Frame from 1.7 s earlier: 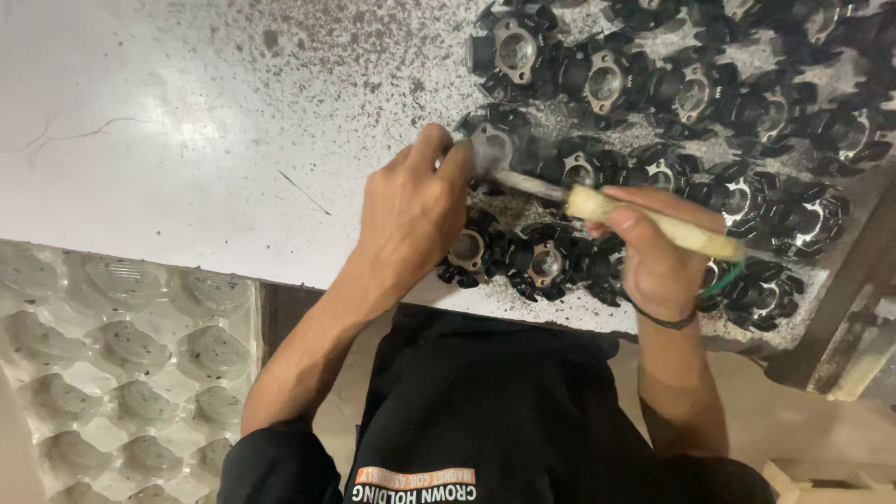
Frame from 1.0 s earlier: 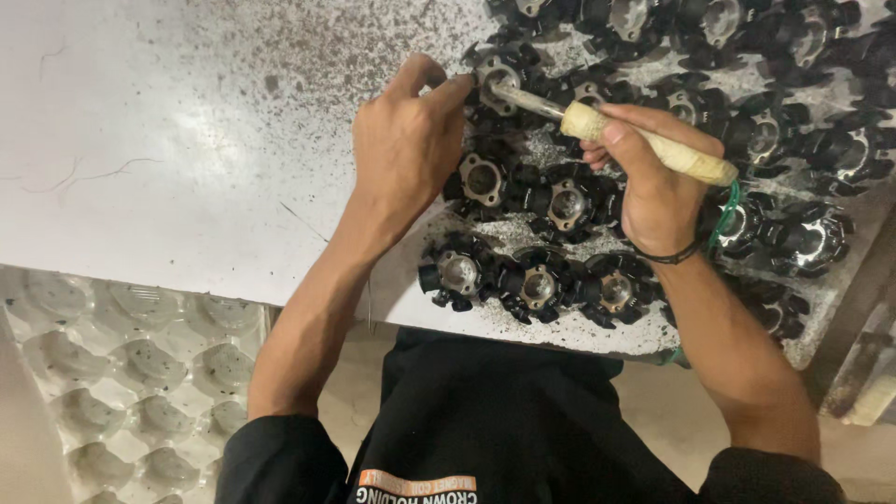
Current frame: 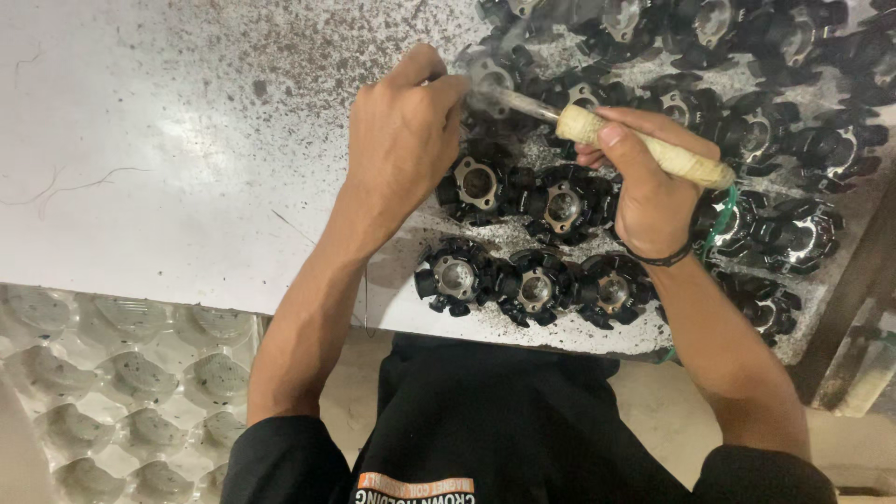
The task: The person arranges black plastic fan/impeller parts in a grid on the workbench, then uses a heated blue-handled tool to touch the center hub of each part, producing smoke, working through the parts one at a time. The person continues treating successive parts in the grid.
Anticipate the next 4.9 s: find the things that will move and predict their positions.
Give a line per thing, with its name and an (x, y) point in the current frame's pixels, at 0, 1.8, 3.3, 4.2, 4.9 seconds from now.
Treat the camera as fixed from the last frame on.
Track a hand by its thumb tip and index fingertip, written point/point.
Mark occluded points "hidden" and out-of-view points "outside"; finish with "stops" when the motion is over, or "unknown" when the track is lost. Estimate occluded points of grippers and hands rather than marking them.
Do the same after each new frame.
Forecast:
soldering iron with cream handle: (610, 136) (640, 30) (637, 42) outside outside
thin silver solder wire: (365, 293) hidden (379, 224) (356, 142) (381, 153)
right hand: (613, 130)/(602, 114) (648, 21)/(638, 1) (632, 42)/(626, 21) outside outside

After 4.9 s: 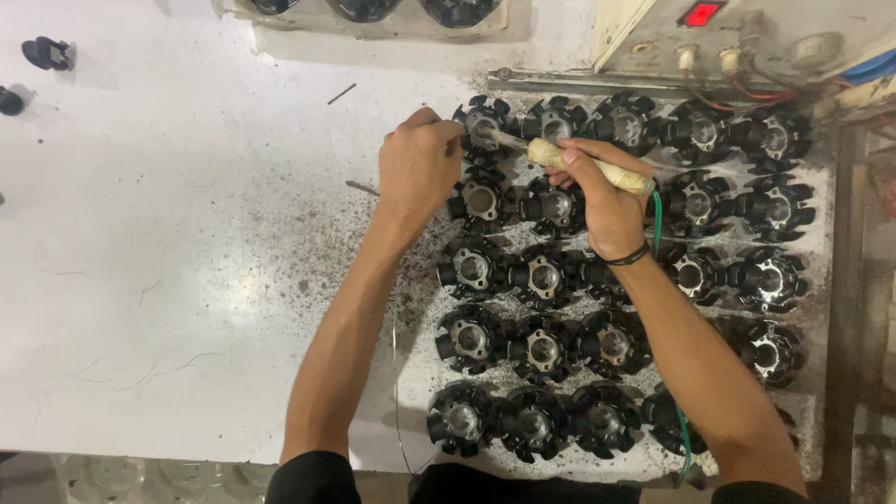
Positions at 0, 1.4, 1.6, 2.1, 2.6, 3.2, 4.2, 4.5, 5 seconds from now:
soldering iron with cream handle: (571, 161) (574, 152) (574, 151) (571, 154) (640, 155) (629, 166) (635, 170) (647, 162) (638, 165)
thin silver solder wire: (395, 315) (411, 316) (409, 317) (405, 326) (415, 317) (428, 305) (437, 317) stops
right hand: (572, 154)/(562, 142) (574, 150)/(563, 138) (571, 150)/(561, 139) (577, 146)/(565, 132) (654, 150)/(640, 138) (639, 161)/(626, 149) (642, 161)/(630, 151) (649, 160)/(638, 148) (640, 161)/(629, 150)

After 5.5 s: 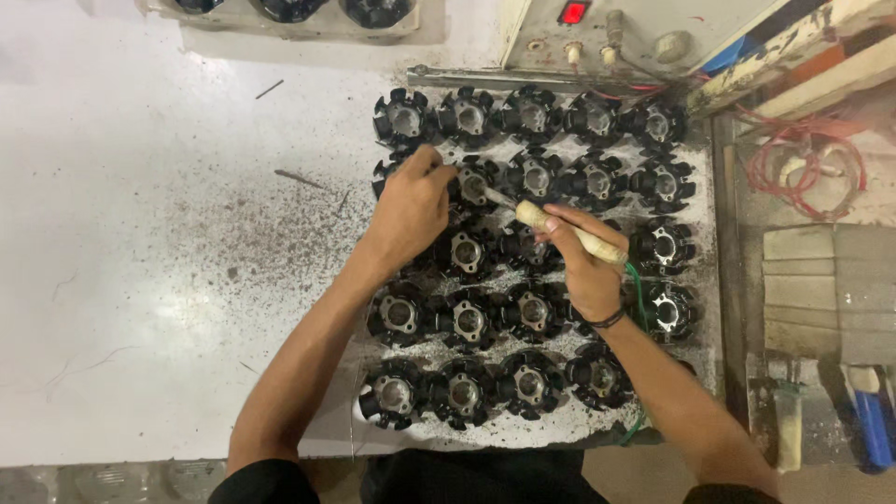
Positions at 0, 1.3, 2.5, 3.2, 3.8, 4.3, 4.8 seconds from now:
soldering iron with cream handle: (553, 225) (558, 215) (549, 289) (542, 293) (541, 294) (568, 329) (545, 359)
thin silver solder wire: (351, 371) (361, 387) (348, 429) (353, 423) (351, 422) (340, 431) hidden
left hand: (443, 189)/(453, 176) (448, 193)/(453, 192) (434, 252)/(448, 244) (446, 248)/(453, 244) (443, 251)/(447, 244) (430, 276)/(435, 266) (443, 317)/(448, 309)
right hand: (554, 221)/(549, 205) (558, 211)/(549, 200) (555, 290)/(547, 274) (550, 293)/(543, 278) (545, 294)/(541, 279) (578, 329)/(568, 309) (553, 360)/(544, 341)

